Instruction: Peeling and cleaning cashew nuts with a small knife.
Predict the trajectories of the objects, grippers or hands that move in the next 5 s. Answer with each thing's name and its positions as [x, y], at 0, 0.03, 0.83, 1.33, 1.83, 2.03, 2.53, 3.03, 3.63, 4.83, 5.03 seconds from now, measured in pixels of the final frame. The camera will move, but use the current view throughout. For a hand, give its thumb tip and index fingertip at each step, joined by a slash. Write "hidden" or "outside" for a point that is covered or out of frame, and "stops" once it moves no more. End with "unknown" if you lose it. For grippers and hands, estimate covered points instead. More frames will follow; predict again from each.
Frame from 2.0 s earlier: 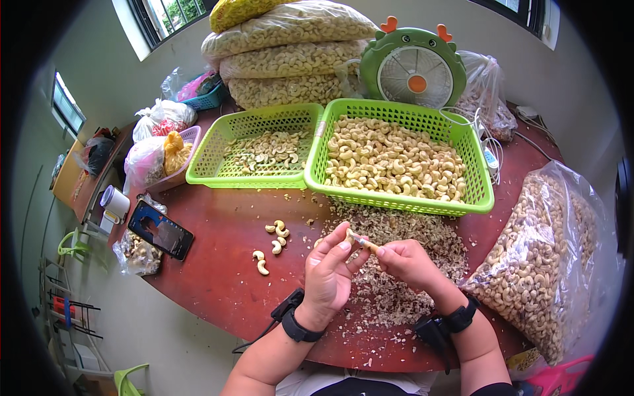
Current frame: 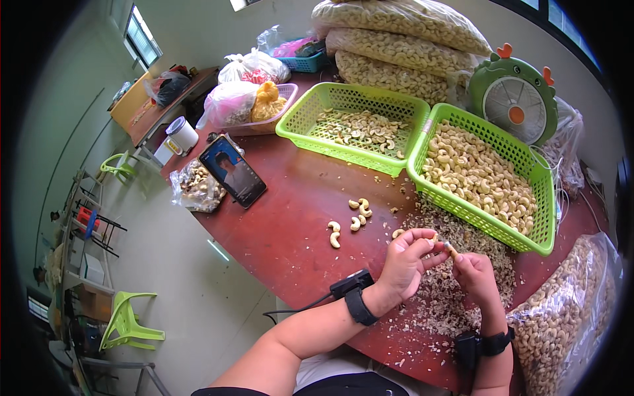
small wooden-handled knife: [452, 250] [452, 250] [445, 250] [448, 250] [464, 242] [467, 239] [452, 245] [458, 245] [456, 244] [452, 246] [445, 249]
cashew nut: [434, 238] [434, 238] [431, 237] [435, 242] [460, 227] hidden hidden hidden hidden hidden hidden
cashew nut: [398, 234] [398, 234] [398, 234] [398, 234] [398, 234] [398, 234] [398, 234] [417, 228] [419, 229] [419, 233] [427, 236]
left hand: [430, 242]/[432, 233] [430, 241]/[432, 233] [430, 240]/[432, 232] [432, 243]/[433, 236] [455, 246]/[452, 230] [447, 164]/[441, 144] [378, 215]/[377, 210] [416, 228]/[421, 217] [416, 238]/[415, 212] [413, 235]/[417, 224] [418, 242]/[421, 232]
right hand: [458, 256]/[456, 276] [458, 256]/[456, 276] [452, 257]/[452, 279] [453, 255]/[453, 277] [470, 249]/[471, 267] [474, 249]/[474, 266] [460, 255]/[464, 270] [467, 253]/[467, 272] [463, 253]/[464, 272] [460, 255]/[464, 274] [452, 260]/[455, 277]

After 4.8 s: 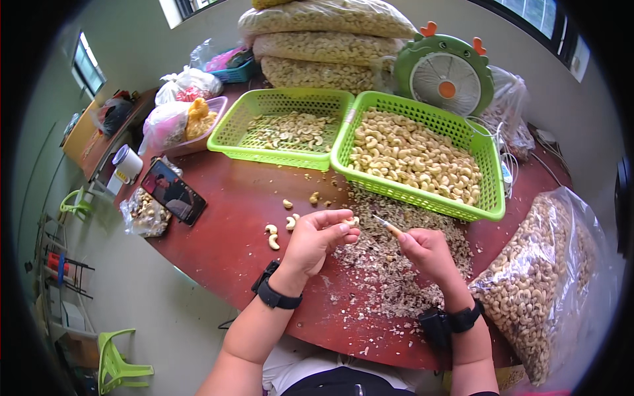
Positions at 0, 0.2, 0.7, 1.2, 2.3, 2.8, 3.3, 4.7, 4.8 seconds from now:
small wooden-handled knife: [391, 229] [383, 233] [375, 241] [374, 241] [393, 232] [394, 232] [391, 234] [378, 244] [378, 244]
cashew nut: [352, 222] [360, 223] [358, 226] [354, 229] [360, 229] [361, 236] [353, 225] stops
left hand: [347, 225]/[350, 214] [352, 231]/[355, 221] [354, 233]/[355, 220] [353, 234]/[353, 225] [361, 233]/[364, 222] [364, 236]/[365, 227] [356, 232]/[352, 218] [357, 244]/[353, 221] [357, 243]/[352, 220]
right hand: [400, 236]/[410, 254] [393, 243]/[401, 259] [385, 250]/[392, 260] [383, 250]/[391, 258] [400, 239]/[406, 257] [401, 239]/[407, 256] [399, 242]/[404, 257] [386, 250]/[394, 266] [386, 250]/[393, 266]

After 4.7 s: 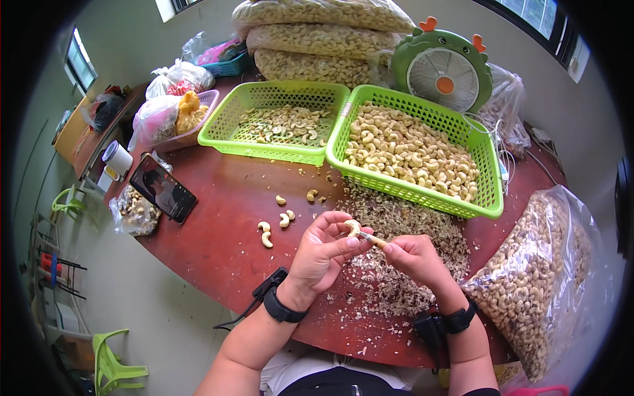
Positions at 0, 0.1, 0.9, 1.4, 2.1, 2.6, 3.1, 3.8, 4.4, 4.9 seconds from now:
small wooden-handled knife: [375, 241] [375, 241] [373, 243] [375, 238] [375, 236] [379, 236] [388, 236] [374, 235] stops
left hand: [355, 242]/[350, 217] [355, 241]/[349, 217] [355, 238]/[347, 215] [355, 237]/[350, 216] [352, 235]/[353, 224] [356, 235]/[355, 226] [356, 229]/[358, 220] [348, 228]/[353, 222] [349, 231]/[354, 225] [351, 236]/[352, 230]

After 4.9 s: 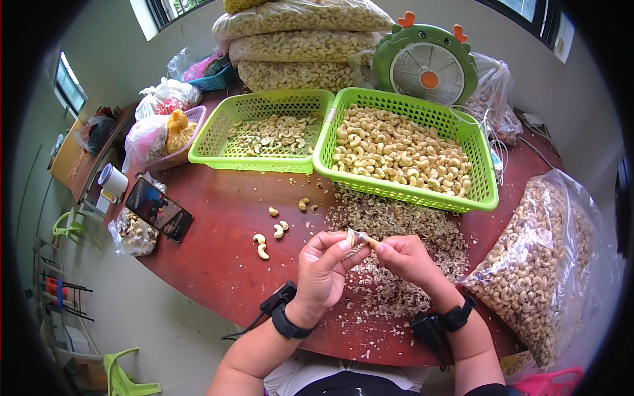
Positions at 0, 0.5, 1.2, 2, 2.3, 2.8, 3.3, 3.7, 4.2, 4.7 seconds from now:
small wooden-handled knife: [369, 241] [366, 243] [366, 243] [364, 242] [370, 243] [392, 219] [390, 219] [384, 227] [372, 238] [370, 242]
cashew nut: [350, 238] [347, 230] [346, 234] [342, 234] [349, 234] [299, 234] hidden hidden hidden hidden
cashew nut with brown skin: [303, 204] [303, 204] [303, 204] [303, 204] [303, 204] [303, 204] [303, 204] [323, 212] [353, 225] [353, 233]
left hand: [344, 242]/[344, 236] [343, 239]/[345, 229] [342, 241]/[344, 234] [340, 242]/[339, 233] [345, 242]/[343, 234] [305, 252]/[293, 238] [292, 188]/[288, 177] [322, 210]/[324, 201] [352, 240]/[357, 215] [354, 241]/[361, 226]
right hand: [376, 248]/[386, 265] [375, 249]/[383, 268] [375, 249]/[385, 267] [372, 249]/[383, 267] [377, 248]/[386, 266] [403, 228]/[410, 245] [400, 228]/[409, 244] [392, 235]/[403, 251] [382, 244]/[392, 261] [381, 245]/[391, 260]

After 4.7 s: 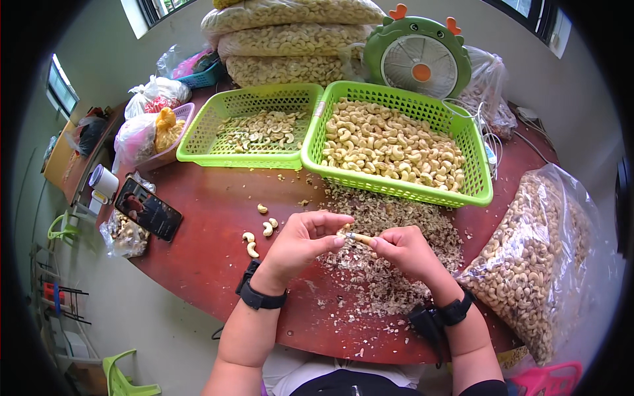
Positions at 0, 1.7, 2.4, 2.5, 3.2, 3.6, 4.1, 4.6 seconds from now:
small wooden-handled knife: [362, 239] [369, 230] [369, 231] [369, 231] [376, 227] [378, 225] [377, 226] [370, 230]
cashew nut with brown skin: [344, 230] [355, 220] stops
left hand: [345, 238]/[352, 222] [348, 228]/[355, 211] [347, 226]/[352, 208] [347, 226]/[353, 208] [353, 225]/[352, 214] [355, 226]/[354, 213] [357, 228]/[357, 216] [353, 228]/[354, 212]
right hand: [372, 242]/[383, 257] [378, 237]/[387, 255] [377, 237]/[388, 257] [377, 237]/[388, 256] [383, 232]/[387, 250] [385, 231]/[389, 248] [385, 233]/[390, 250] [379, 237]/[388, 254]

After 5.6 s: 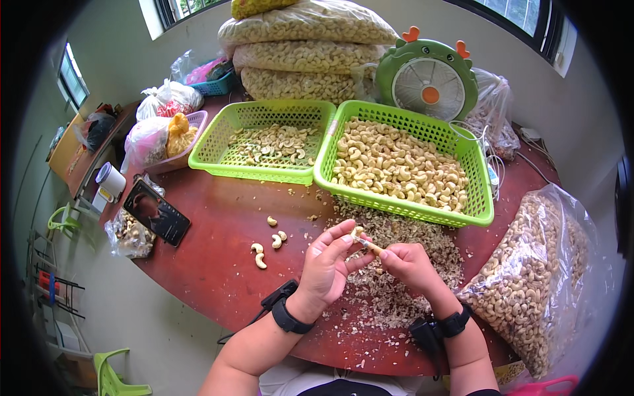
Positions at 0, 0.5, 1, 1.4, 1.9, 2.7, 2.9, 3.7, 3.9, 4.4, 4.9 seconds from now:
cashew nut with brown skin: [357, 233] [356, 238] [356, 238] [355, 241] [359, 240] [359, 242] [364, 240] [347, 223] [353, 225] [356, 232] [353, 243]
left hand: [348, 239]/[352, 227] [354, 245]/[351, 234] [357, 246]/[351, 235] [357, 247]/[350, 236] [359, 248]/[352, 238] [359, 250]/[349, 243] [362, 246]/[357, 238] [340, 231]/[345, 224] [345, 233]/[350, 226] [351, 238]/[354, 230] [344, 239]/[348, 239]

